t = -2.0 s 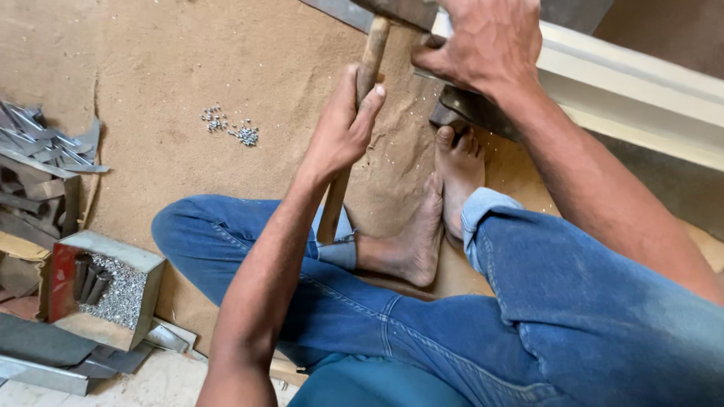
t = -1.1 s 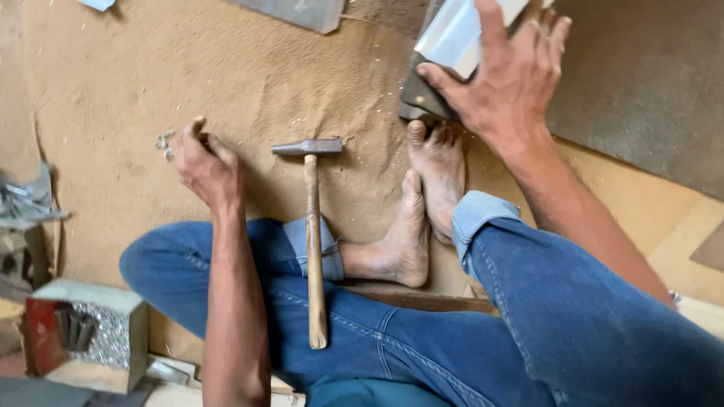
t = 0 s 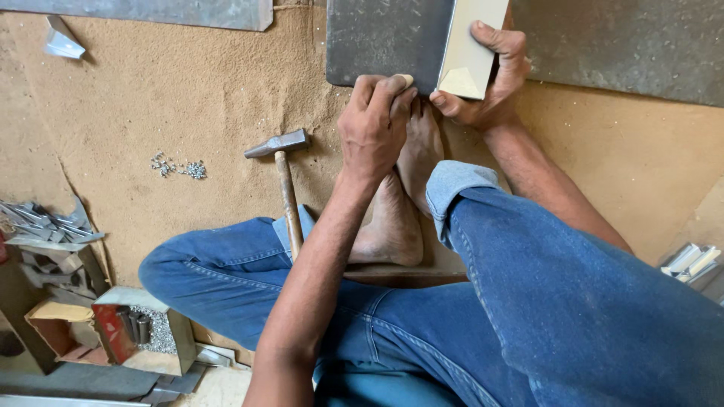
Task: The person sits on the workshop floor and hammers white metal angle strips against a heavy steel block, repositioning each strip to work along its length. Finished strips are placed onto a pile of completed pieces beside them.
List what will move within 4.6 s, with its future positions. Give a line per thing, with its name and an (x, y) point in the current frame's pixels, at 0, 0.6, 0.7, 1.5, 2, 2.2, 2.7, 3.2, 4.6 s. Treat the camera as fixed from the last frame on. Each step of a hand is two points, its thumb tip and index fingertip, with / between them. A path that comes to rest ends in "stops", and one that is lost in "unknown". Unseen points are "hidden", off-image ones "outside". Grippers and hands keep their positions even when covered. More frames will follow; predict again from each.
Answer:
wooden-handled hammer: (286, 187) (286, 187) (288, 208) (387, 213) (370, 208) (376, 207) (360, 148) (320, 197) (301, 185)
white folded metal strip: (472, 47) (435, 56) (430, 54) (424, 59) (424, 38) (423, 47) (429, 31) outside (401, 2)
left hand: (413, 90)/(407, 80) (329, 184)/(302, 152) (306, 210)/(280, 181) (368, 214)/(350, 197) (363, 233)/(351, 216) (367, 193)/(358, 190) (364, 187)/(352, 187) (316, 233)/(320, 225) (319, 135)/(304, 116)
right hand: (435, 100)/(481, 31) (398, 107)/(438, 49) (391, 103)/(431, 45) (394, 93)/(425, 48) (392, 99)/(409, 35) (395, 106)/(406, 35) (405, 104)/(410, 37) (393, 117)/(390, 63) (395, 83)/(397, 24)

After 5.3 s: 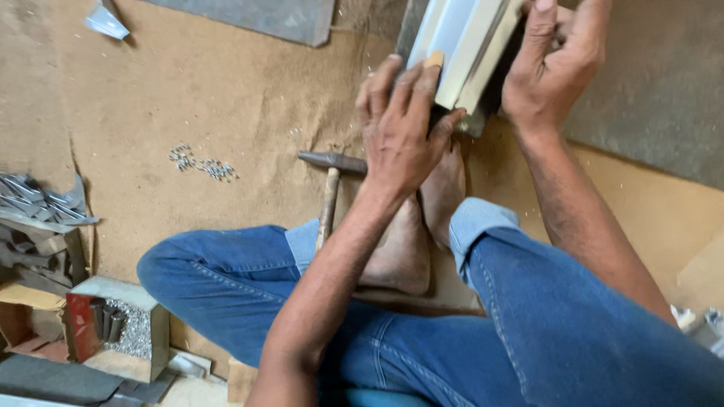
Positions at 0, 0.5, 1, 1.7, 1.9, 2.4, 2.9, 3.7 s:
wooden-handled hammer: (329, 201) (329, 201) (329, 201) (326, 217) (330, 237) (355, 179) (355, 174) (278, 381)
white folded metal strip: (464, 45) (421, 53) (406, 62) (410, 63) (406, 65) (404, 70) (403, 60) (403, 77)
left hand: (461, 115)/(428, 67) (400, 115)/(364, 68) (390, 111)/(383, 80) (349, 208)/(323, 177) (341, 235)/(336, 217) (361, 201)/(339, 196) (349, 201)/(327, 195) (341, 302)/(331, 275)
right hand: outside outside/(470, 19) (433, 29)/(472, 10) (419, 129)/(415, 60) (419, 130)/(414, 58) (418, 122)/(416, 63) (419, 120)/(416, 65) (419, 128)/(412, 56)

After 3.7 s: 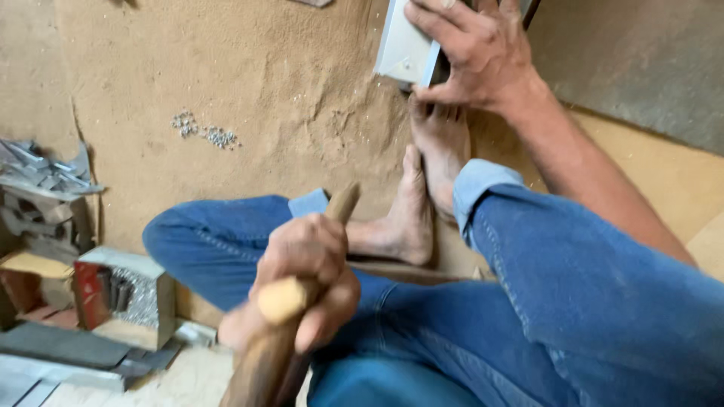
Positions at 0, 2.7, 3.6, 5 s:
wooden-handled hammer: (283, 322) (355, 175) (316, 192) (316, 192)
white folded metal strip: (409, 40) hidden outside (575, 11)
small bent metal bracket: outside outside (268, 37) (342, 8)
left hand: (345, 256)/(335, 231) (368, 191)/(348, 180) (285, 46)/(273, 37) (364, 44)/outside

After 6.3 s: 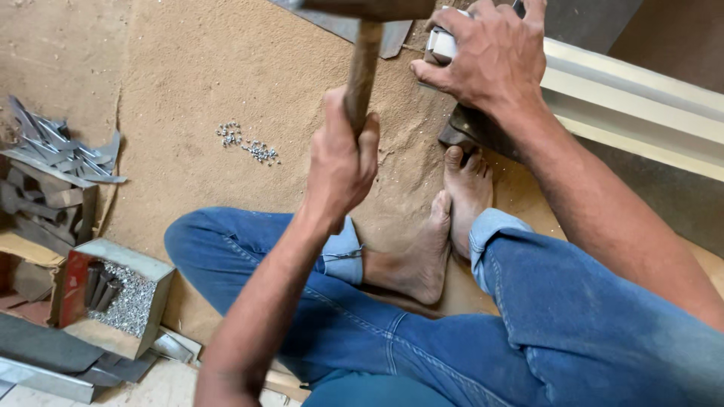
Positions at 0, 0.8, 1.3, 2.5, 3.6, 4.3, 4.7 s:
wooden-handled hammer: (362, 79) (358, 130) (346, 208) (346, 208) (450, 209) (432, 350) (411, 312)
white folded metal strip: (600, 99) (607, 93) (514, 53) (556, 131) (523, 124) (512, 127) (516, 119)
small bent metal bracket: (440, 45) (448, 48) (472, 89) hidden hidden hidden hidden
left hand: (372, 121)/(356, 95) (374, 148)/(370, 148) (263, 143)/(259, 130) (462, 179)/(460, 153) (402, 234)/(387, 215) (428, 266)/(427, 253) (429, 223)/(415, 208)
right hand: (409, 74)/(440, 23) (423, 67)/(445, 30) (473, 106)/(468, 49) (497, 173)/(551, 135) (477, 149)/(521, 119) (471, 158)/(504, 109) (466, 159)/(503, 111)

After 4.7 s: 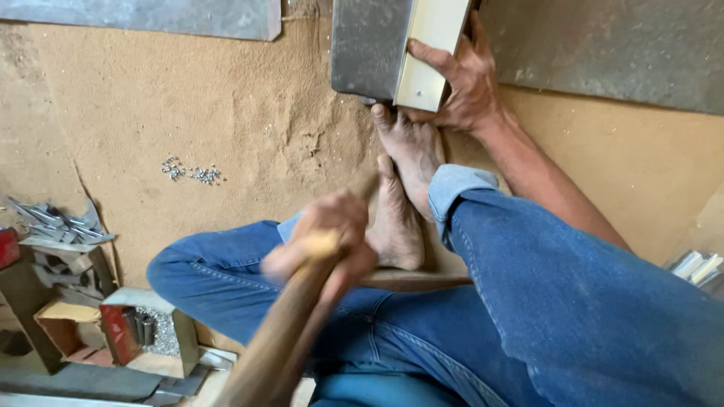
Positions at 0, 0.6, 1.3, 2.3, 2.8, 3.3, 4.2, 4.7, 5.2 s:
wooden-handled hammer: (292, 305) (266, 188) (266, 188) (266, 188) (266, 188) (266, 188) (310, 231) (292, 189) (323, 211)
white folded metal strip: (433, 51) (408, 12) (404, 28) (409, 29) (327, 53) (363, 46) (361, 47) stops
small bent metal bracket: hidden hidden hidden hidden (325, 89) (362, 88) stops
left hand: (361, 196)/(350, 184) (243, 181)/(232, 171) (340, 136)/(331, 114) (417, 81)/(370, 33) (329, 104)/(290, 53) (367, 97)/(351, 62) (338, 227)/(324, 199) (329, 220)/(315, 216) (333, 213)/(318, 203)
right hand: (401, 112)/(414, 48) (411, 74)/(406, 24) (421, 88)/(438, 28) outside unknown

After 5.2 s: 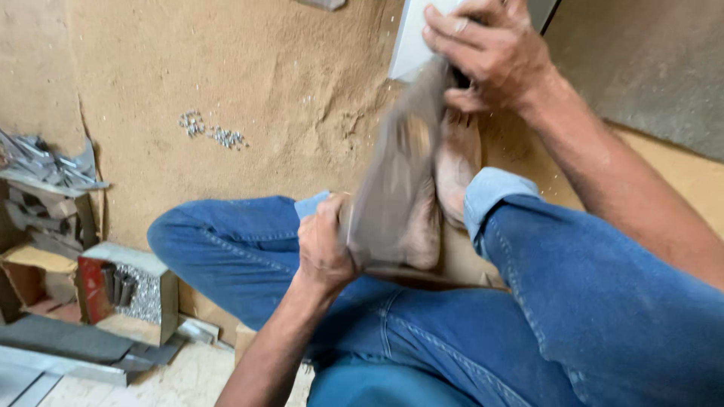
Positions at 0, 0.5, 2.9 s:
wooden-handled hammer: (379, 198) (361, 192) (328, 72)
left hand: (361, 201)/(348, 188) (364, 229)/(348, 218) (324, 70)/(307, 62)
right hand: (439, 91)/(437, 38) (433, 96)/(436, 11) unknown

